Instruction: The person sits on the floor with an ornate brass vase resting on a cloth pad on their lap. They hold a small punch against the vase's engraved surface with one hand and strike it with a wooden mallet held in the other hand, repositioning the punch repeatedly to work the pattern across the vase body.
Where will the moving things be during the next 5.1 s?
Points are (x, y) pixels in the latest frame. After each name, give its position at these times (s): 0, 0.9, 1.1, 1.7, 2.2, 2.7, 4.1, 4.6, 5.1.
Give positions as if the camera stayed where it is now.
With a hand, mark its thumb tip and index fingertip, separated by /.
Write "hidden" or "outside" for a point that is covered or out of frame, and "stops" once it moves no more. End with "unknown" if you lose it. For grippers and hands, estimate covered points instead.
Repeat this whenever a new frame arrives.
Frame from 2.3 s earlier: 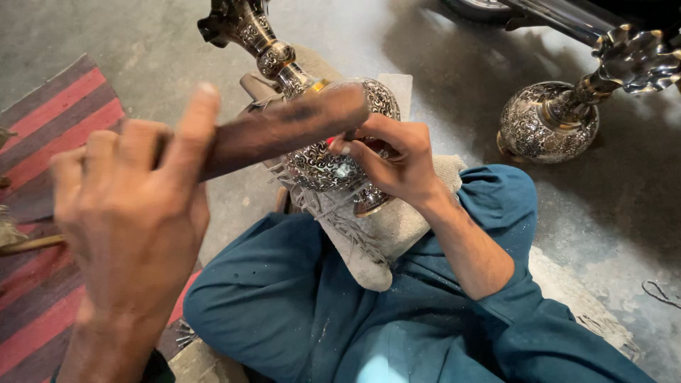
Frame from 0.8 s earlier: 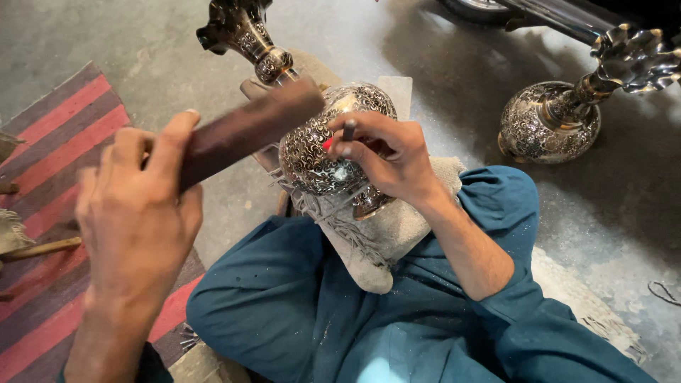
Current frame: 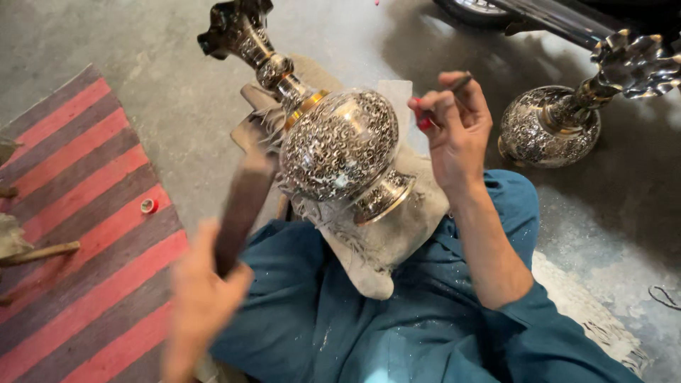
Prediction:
dark wooden mallet: (234, 232) hidden hidden hidden hidden (352, 298) (296, 284) (310, 262) (264, 249)
small metal punch: (449, 94) (430, 141) (425, 144) hidden hidden (459, 122) (335, 135) (313, 154) (307, 156)
ornate engraved brass vase: (328, 133) (339, 125) (341, 124) (344, 113) (338, 108) (328, 125) (307, 137) stops
left hand: (243, 262)/(223, 226) (420, 195)/(427, 167) (416, 198)/(421, 178) (404, 189)/(408, 172) (404, 187)/(407, 174) (358, 210)/(373, 184) (342, 281)/(322, 271) (342, 261)/(316, 248) (296, 261)/(257, 247)
right hand: (447, 95)/(445, 80) (411, 130)/(421, 137) (403, 131)/(420, 147) (419, 139)/(428, 147) (503, 189)/(516, 189) (456, 118)/(441, 116) (344, 154)/(325, 136) (329, 165)/(305, 151) (328, 169)/(303, 153)

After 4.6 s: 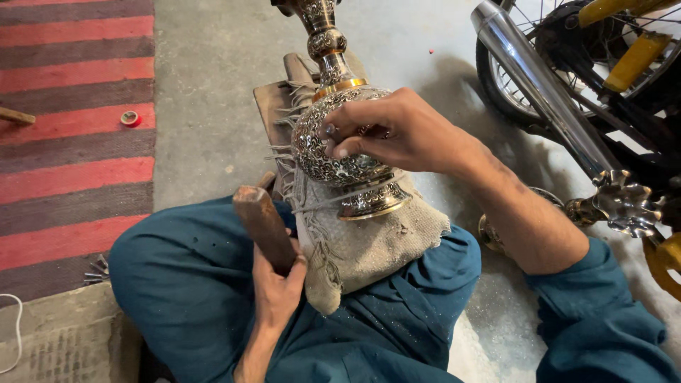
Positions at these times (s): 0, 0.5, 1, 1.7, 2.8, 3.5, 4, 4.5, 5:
dark wooden mallet: (272, 239) (238, 201) (253, 175) (238, 168) (242, 159) (243, 160) (252, 157) (236, 155) (239, 170)
small metal punch: (332, 133) (325, 134) (326, 132) (327, 131) (324, 125) (326, 119) (320, 120) (325, 119) (331, 125)
left hand: (301, 255)/(282, 231) (259, 231)/(229, 199) (233, 205)/(215, 143) (220, 193)/(202, 140) (222, 189)/(205, 130) (228, 197)/(215, 139) (234, 192)/(212, 141) (221, 189)/(200, 133) (247, 201)/(217, 151)
right hand: (341, 151)/(327, 127) (338, 155)/(323, 129) (340, 151)/(330, 139) (338, 150)/(324, 131) (337, 148)/(319, 129) (336, 145)/(319, 123) (336, 147)/(325, 130) (333, 138)/(318, 119) (340, 142)/(326, 116)

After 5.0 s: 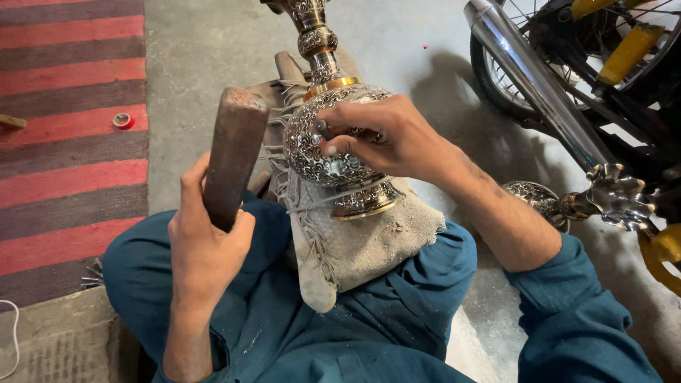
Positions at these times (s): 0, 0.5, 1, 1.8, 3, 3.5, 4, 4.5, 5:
dark wooden mallet: (230, 176) (236, 159) (242, 160) (231, 226) (261, 272) (290, 285) (221, 254) (196, 131) (241, 93)
small metal punch: (322, 128) (322, 132) (324, 132) (393, 77) (453, 144) (414, 159) (357, 122) (350, 125) (350, 124)
left hand: (240, 205)/(208, 156) (219, 199)/(208, 133) (219, 191)/(203, 131) (287, 237)/(257, 212) (267, 300)/(250, 263) (284, 321)/(284, 276) (245, 287)/(230, 242) (196, 170)/(176, 108) (205, 129)/(225, 33)
right hand: (332, 145)/(317, 119) (329, 151)/(318, 133) (331, 151)/(314, 126) (389, 86)/(382, 67) (447, 144)/(453, 131) (405, 167)/(414, 144) (346, 134)/(347, 110) stops

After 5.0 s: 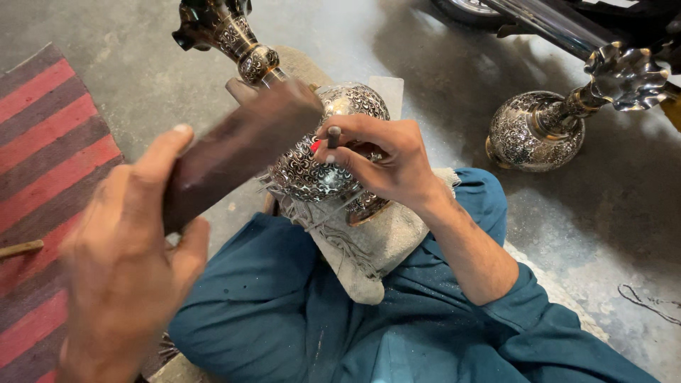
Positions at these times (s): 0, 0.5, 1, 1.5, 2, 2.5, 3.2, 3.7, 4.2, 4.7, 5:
dark wooden mallet: (218, 170) (223, 147) (224, 160) (225, 157) (160, 180) (273, 255) (216, 171) (201, 210) (206, 178) (220, 115) (232, 100)
small metal punch: (332, 140) (334, 139) (330, 140) (330, 143) (376, 107) (338, 137) (329, 141) (376, 108) (343, 124) stops
left hand: (202, 216)/(176, 127) (194, 208)/(188, 116) (191, 193)/(182, 121) (189, 176)/(183, 111) (176, 214)/(139, 162) (318, 260)/(293, 241) (182, 211)/(186, 112) (215, 248)/(176, 184) (217, 229)/(174, 156) (168, 175)/(180, 70) (186, 158)/(195, 51)
right hand: (329, 154)/(322, 128) (330, 152)/(321, 127) (330, 152)/(320, 129) (328, 155)/(316, 126) (365, 116)/(360, 94) (335, 158)/(324, 134) (328, 158)/(315, 139) (369, 121)/(364, 96) (334, 139)/(332, 115) (331, 140)/(333, 112) (329, 139)/(331, 114)

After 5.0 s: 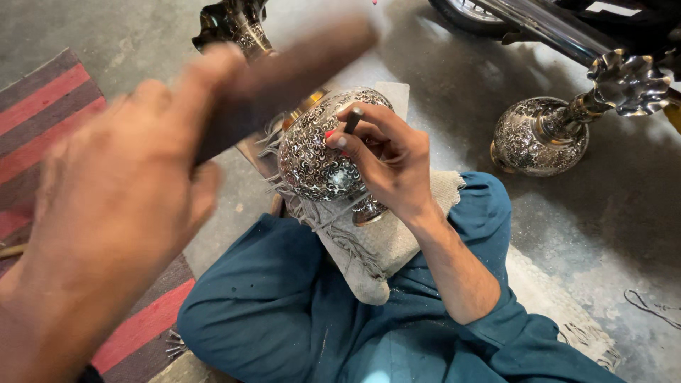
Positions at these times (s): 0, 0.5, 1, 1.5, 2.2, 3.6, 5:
dark wooden mallet: (250, 101) (236, 112) (231, 110) (234, 104) (205, 77) (229, 142) (297, 266)
small metal punch: (350, 124) (349, 125) (346, 125) (346, 128) (346, 131) (344, 134) (369, 98)
left hand: (205, 155)/(219, 55) (185, 132)/(229, 58) (184, 127)/(214, 58) (193, 144)/(205, 54) (198, 140)/(203, 64) (218, 212)/(190, 115) (345, 261)/(322, 245)
right hand: (338, 140)/(340, 116) (337, 141)/(340, 113) (335, 142)/(337, 111) (336, 141)/(339, 110) (337, 143)/(336, 115) (338, 146)/(332, 125) (361, 121)/(353, 102)

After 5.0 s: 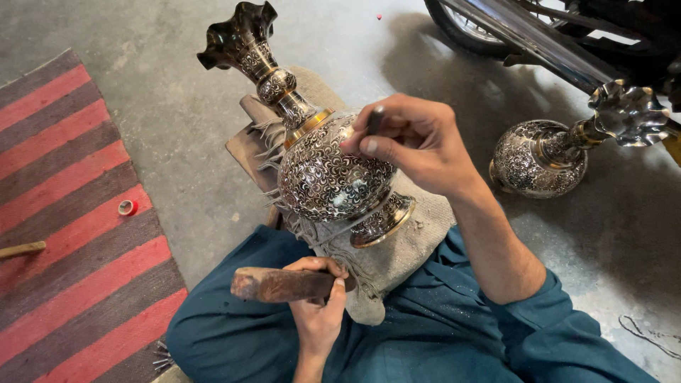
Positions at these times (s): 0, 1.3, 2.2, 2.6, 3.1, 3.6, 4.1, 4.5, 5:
dark wooden mallet: (293, 285) (239, 169) (230, 159) (224, 161) (238, 174) (243, 173) (236, 172) (243, 171) (193, 181)
small metal punch: (372, 126) (333, 148) (332, 147) (330, 147) (329, 149) (329, 154) stops
left hand: (342, 281)/(319, 264) (207, 216)/(202, 126) (224, 210)/(202, 124) (226, 206)/(197, 125) (222, 206)/(204, 126) (219, 210)/(193, 136) (215, 211)/(201, 140) (224, 212)/(204, 140) (220, 206)/(180, 134)
right hand: (364, 148)/(357, 128) (328, 168)/(320, 140) (334, 166)/(321, 138) (336, 165)/(322, 136) (334, 167)/(324, 150) (335, 171)/(327, 155) (334, 166)/(311, 142) (337, 166)/(314, 143) (335, 167)/(309, 145)

